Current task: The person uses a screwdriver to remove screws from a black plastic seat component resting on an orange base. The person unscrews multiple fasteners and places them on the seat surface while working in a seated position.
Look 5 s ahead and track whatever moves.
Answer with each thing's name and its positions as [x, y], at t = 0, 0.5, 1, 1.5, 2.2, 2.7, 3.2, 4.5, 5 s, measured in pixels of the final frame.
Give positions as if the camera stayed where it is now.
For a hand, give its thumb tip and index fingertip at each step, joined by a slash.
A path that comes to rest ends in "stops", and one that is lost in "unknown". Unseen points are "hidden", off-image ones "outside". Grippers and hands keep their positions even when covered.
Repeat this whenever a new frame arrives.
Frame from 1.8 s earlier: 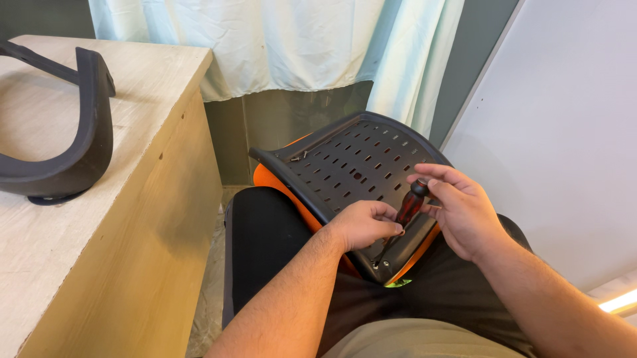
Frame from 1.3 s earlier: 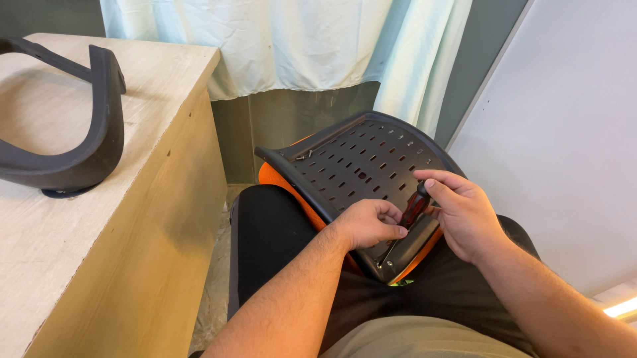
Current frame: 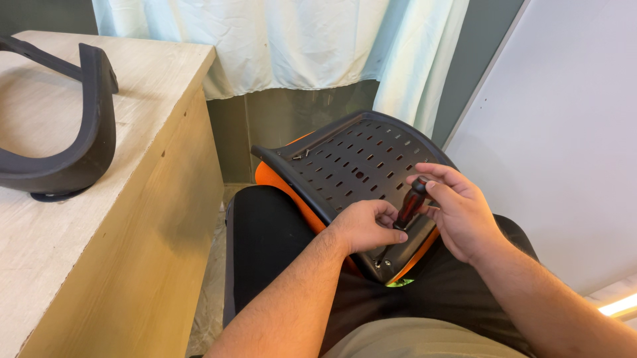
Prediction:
left hand: [403, 240]/[397, 220] [370, 264]/[372, 263] [377, 269]/[368, 261] [377, 262]/[368, 257] [374, 262]/[368, 260] [373, 265]/[368, 260] [410, 235]/[415, 218] [403, 226]/[410, 223] [402, 230]/[402, 224]
right hand: [433, 182]/[419, 169] [431, 186]/[410, 176] [427, 187]/[417, 170] [423, 187]/[411, 171] [427, 185]/[411, 172] [416, 186]/[408, 174] [428, 181]/[418, 168] [433, 184]/[418, 171] [422, 185]/[413, 173]

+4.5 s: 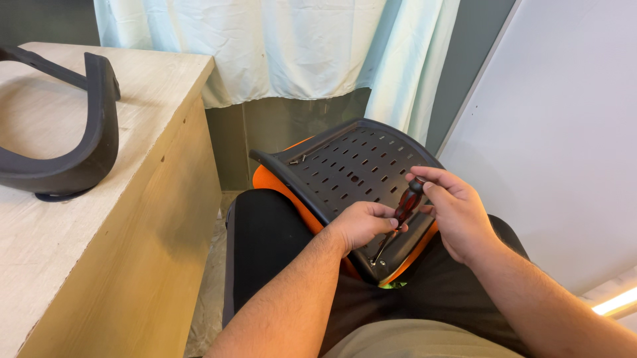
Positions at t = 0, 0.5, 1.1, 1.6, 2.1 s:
right hand: [428, 183]/[413, 172] [417, 184]/[408, 173] [420, 186]/[412, 167] [420, 182]/[409, 174] [390, 251]/[378, 240]

